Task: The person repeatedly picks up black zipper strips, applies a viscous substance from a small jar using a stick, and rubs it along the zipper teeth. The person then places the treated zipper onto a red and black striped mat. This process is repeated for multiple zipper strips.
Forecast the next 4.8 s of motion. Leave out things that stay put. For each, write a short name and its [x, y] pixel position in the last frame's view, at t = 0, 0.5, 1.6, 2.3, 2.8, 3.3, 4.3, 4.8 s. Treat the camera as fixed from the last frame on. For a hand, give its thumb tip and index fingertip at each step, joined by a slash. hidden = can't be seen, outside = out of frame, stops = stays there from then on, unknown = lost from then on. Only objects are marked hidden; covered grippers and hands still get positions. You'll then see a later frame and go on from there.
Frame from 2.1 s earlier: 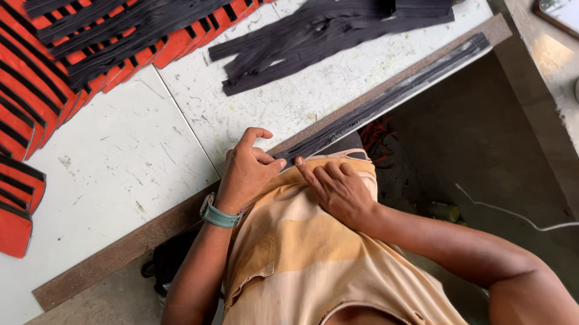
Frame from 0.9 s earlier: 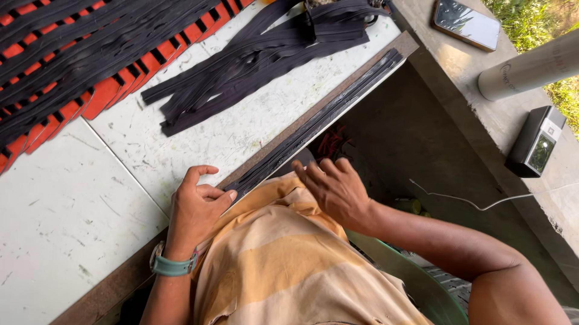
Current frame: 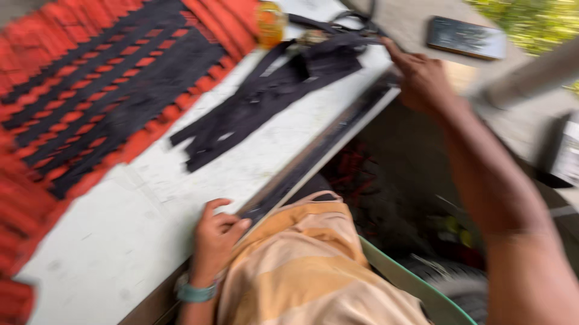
black zipper strip: [321, 146] [330, 125] [105, 92] hidden hidden hidden hidden hidden
black zipper strip: hidden hidden hidden [268, 93] [311, 110] [310, 117] [311, 146] [310, 158]
left hand: [247, 220]/[234, 204] [227, 219]/[211, 203] outside [223, 133]/[214, 118] [333, 131]/[321, 103] [276, 154]/[281, 154] [241, 213]/[234, 214] [242, 216]/[238, 216]
right hand: [411, 78]/[390, 42] [352, 41]/[346, 3] [193, 9]/outside [313, 67]/[313, 19] [376, 117]/[383, 37] [431, 39]/outside [386, 80]/[425, 33] [300, 33]/[266, 26]

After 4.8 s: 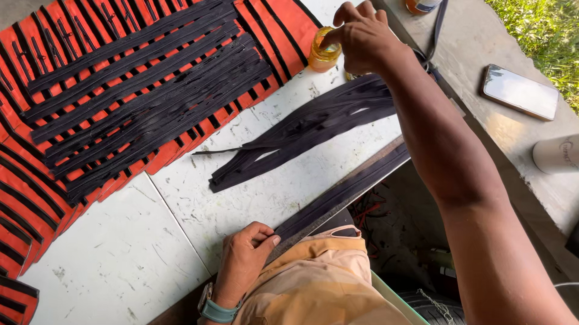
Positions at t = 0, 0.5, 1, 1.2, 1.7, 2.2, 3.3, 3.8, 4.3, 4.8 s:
black zipper strip: [353, 188] [355, 179] [349, 175] [349, 171] [351, 174] [353, 175] [345, 191] [353, 176] stops
left hand: [276, 237]/[271, 236] [271, 233]/[267, 231] [261, 231]/[258, 226] [260, 231]/[257, 226] [260, 234]/[258, 230] [268, 240]/[263, 237] [270, 246]/[264, 237] [266, 236]/[258, 224] [269, 239]/[258, 225] [271, 241]/[260, 226]
right hand: [359, 59]/[325, 47] [379, 59]/[345, 48] [449, 179]/[451, 126] [444, 172]/[446, 123] [427, 182]/[426, 131] [433, 175]/[426, 133] [352, 53]/[319, 56] [433, 190]/[433, 112] [404, 219]/[392, 162] [377, 233]/[359, 187]

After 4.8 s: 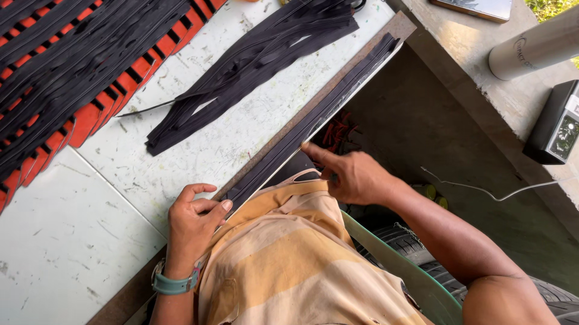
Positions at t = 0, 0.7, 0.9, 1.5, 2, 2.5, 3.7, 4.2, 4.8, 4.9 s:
black zipper strip: [308, 123] [304, 132] [298, 132] [292, 128] [302, 123] [300, 123] [298, 127] [303, 87] [320, 110] [320, 116]
left hand: [228, 203]/[215, 190] [227, 203]/[216, 191] [225, 202]/[214, 190] [219, 203]/[204, 190] [225, 208]/[208, 191] [220, 209]/[204, 192] [221, 205]/[212, 184] [342, 117]/outside [247, 177]/[226, 132] [245, 181]/[225, 142]
right hand: [336, 177]/[311, 132] [305, 55]/[299, 30] outside [289, 97]/[272, 20] [303, 214]/[284, 156] [282, 222]/[261, 173] [242, 201]/[193, 151] unknown

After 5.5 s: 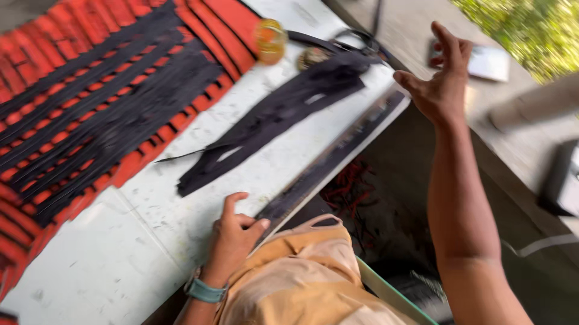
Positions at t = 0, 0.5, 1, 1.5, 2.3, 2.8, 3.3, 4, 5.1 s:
black zipper strip: [330, 158] [318, 166] [327, 150] [326, 150] [329, 149] [330, 150] [326, 149] [322, 152] [316, 153]
left hand: [264, 219]/[245, 193] [257, 228]/[242, 201] [261, 216]/[245, 191] [259, 217]/[243, 191] [258, 216]/[240, 191] [257, 219]/[238, 194] [251, 216]/[234, 196] [249, 222]/[232, 201] [248, 222]/[235, 204]
right hand: [386, 74]/[417, 19] [304, 46]/[273, 45] unknown

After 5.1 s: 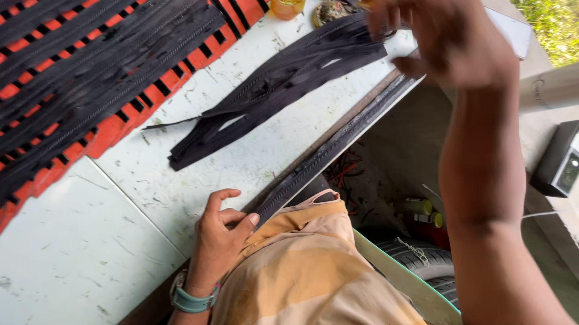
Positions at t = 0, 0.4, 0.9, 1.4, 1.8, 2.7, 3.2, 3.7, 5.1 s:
black zipper strip: [335, 144] [331, 141] [333, 134] [336, 133] [337, 131] [339, 136] [342, 132] [341, 130] [323, 140]
left hand: [256, 215]/[240, 194] [258, 221]/[238, 195] [259, 219]/[239, 194] [260, 220]/[237, 195] [255, 222]/[234, 198] [251, 223]/[230, 198] [251, 227]/[229, 198] [252, 224]/[230, 197] [254, 222]/[232, 191]

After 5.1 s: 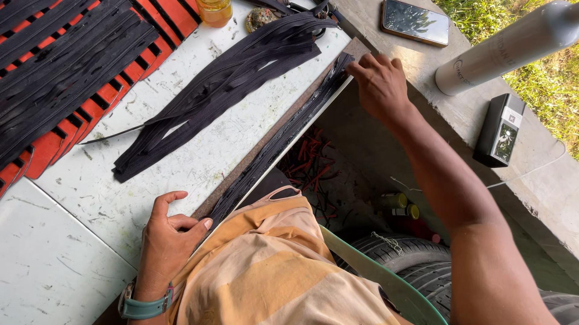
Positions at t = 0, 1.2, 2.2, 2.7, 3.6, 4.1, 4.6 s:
black zipper strip: [282, 140] [304, 93] [29, 65] [27, 59] stops
black zipper strip: [231, 79] [231, 79] [231, 79] [209, 106] [292, 138] [289, 142] [294, 157]
left hand: [208, 221]/[184, 194] [164, 223]/[143, 197] outside [95, 116]/[73, 89] [223, 208]/[219, 203] [226, 210]/[214, 205] [219, 220]/[212, 210]

